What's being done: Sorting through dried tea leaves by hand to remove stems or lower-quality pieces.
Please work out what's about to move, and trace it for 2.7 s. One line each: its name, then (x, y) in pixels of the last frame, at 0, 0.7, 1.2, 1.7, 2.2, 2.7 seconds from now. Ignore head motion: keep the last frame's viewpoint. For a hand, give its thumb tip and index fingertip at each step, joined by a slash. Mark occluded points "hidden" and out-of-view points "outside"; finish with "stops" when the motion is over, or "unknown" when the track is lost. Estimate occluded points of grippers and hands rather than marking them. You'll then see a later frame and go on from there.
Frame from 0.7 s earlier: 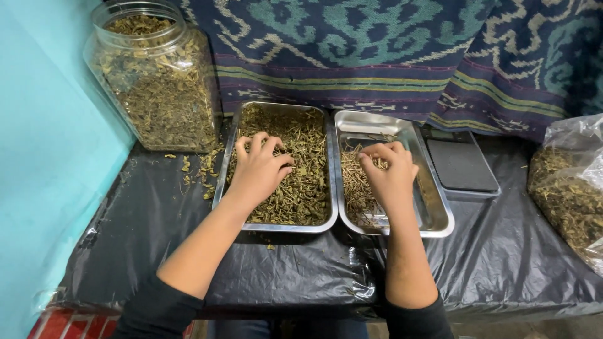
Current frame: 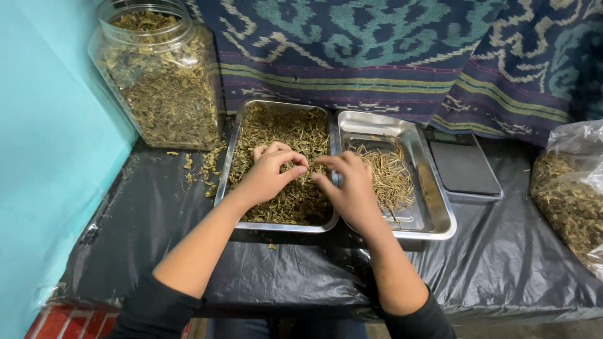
thin dried tea stem: (307, 167) (309, 172) (340, 163) hidden hidden hidden
left hand: (305, 168)/(303, 167) (309, 176)/(306, 168) (307, 163)/(309, 158) (303, 180)/(300, 183) (303, 169)/(302, 168) (308, 179)/(306, 176)
right hand: (312, 177)/(314, 163) (304, 182)/(306, 164) (341, 169)/(338, 159) (368, 160)/(369, 142) (329, 173)/(325, 159) (315, 176)/(314, 172)

